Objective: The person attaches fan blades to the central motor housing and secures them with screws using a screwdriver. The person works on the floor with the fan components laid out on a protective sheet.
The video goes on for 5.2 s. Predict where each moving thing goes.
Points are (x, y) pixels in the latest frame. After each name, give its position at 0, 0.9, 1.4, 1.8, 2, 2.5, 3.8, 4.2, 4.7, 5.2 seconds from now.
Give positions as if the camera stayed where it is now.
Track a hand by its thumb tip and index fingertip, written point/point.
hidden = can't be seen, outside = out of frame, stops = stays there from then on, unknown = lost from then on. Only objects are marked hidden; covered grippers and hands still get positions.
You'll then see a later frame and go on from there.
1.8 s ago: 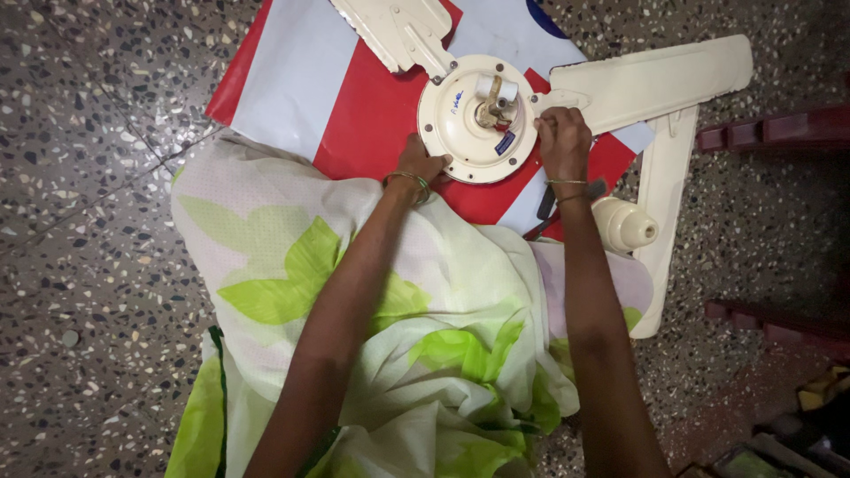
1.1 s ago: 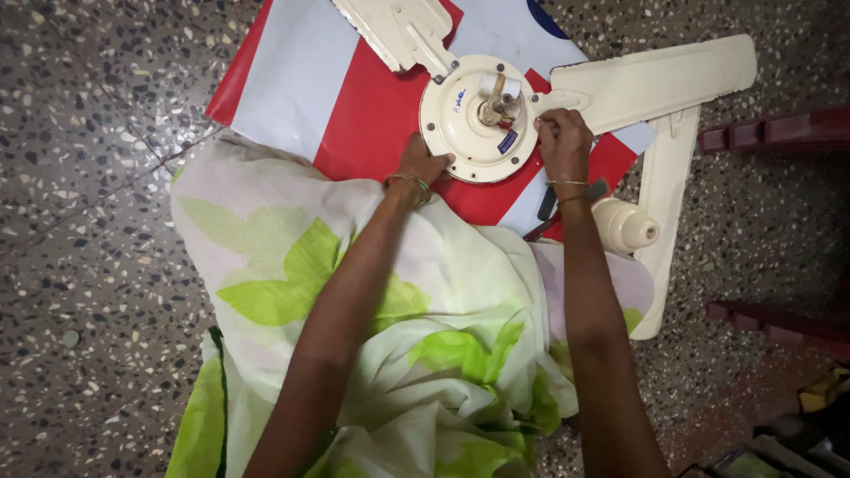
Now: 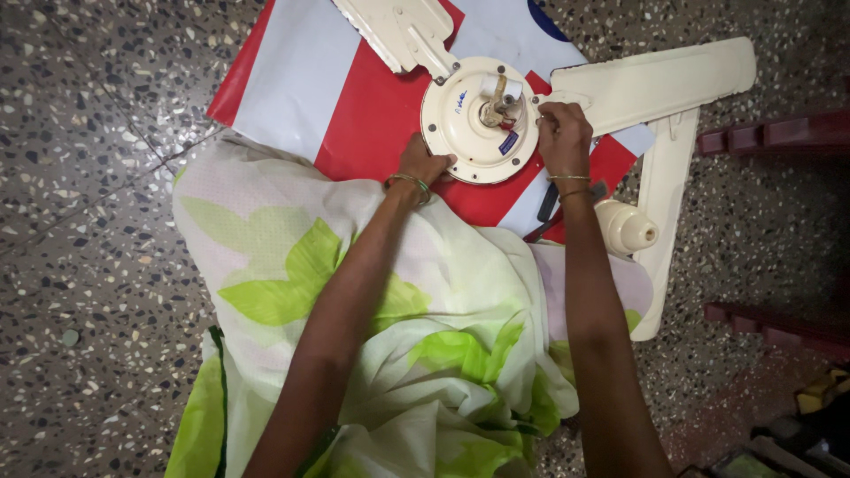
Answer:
small metal screw: (541, 121) (537, 123) (537, 122) (538, 122) (536, 123) (536, 122) (538, 123) (537, 121) (539, 122) (544, 142)
right hand: (544, 120)/(543, 107) (538, 121)/(547, 118) (542, 120)/(543, 117) (539, 126)/(541, 116) (537, 123)/(541, 116) (539, 121)/(543, 116) (537, 127)/(544, 112) (539, 124)/(543, 121) (546, 118)/(559, 125) (566, 156)/(566, 151)

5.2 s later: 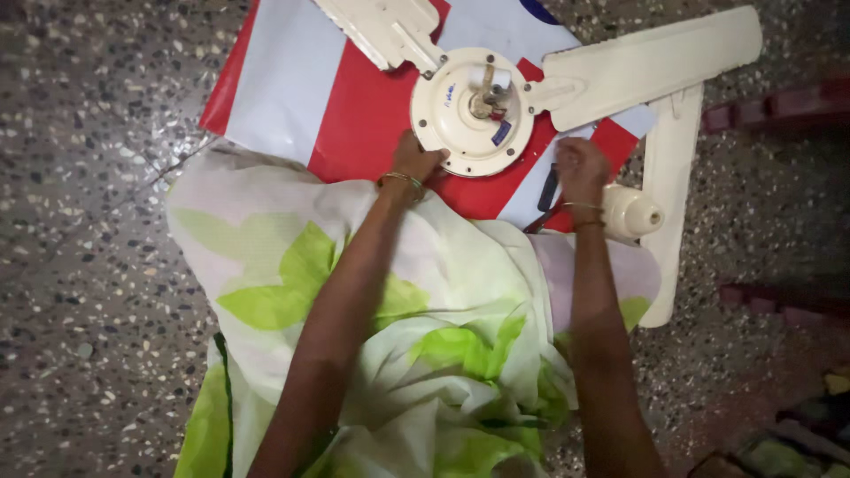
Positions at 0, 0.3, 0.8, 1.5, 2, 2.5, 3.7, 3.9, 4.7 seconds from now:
small metal screw: (540, 131) (544, 143) (550, 163) (547, 118) (549, 116) (544, 114) stops
right hand: (563, 143)/(564, 139) (527, 162)/(534, 155) (548, 160)/(553, 159) (553, 121)/(551, 114) (550, 120)/(553, 114) (546, 117)/(547, 110) (536, 116)/(541, 111) (541, 117)/(542, 111) (537, 120)/(545, 119)

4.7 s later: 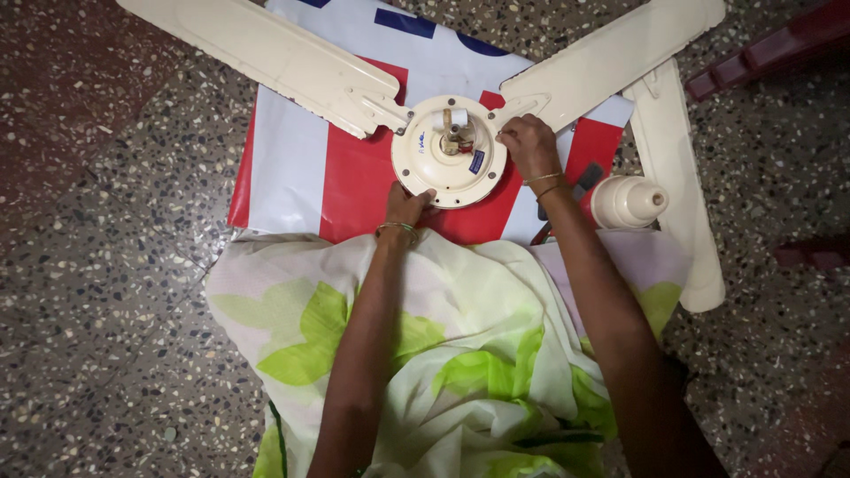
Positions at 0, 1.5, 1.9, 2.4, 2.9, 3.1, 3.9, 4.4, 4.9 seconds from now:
right hand: (500, 137)/(508, 134) (498, 136)/(501, 135) (496, 139)/(503, 120) (496, 135)/(504, 134) (504, 133)/(501, 128) (506, 130)/(504, 127) (518, 160)/(518, 145) (506, 159)/(508, 151) (517, 169)/(507, 152)

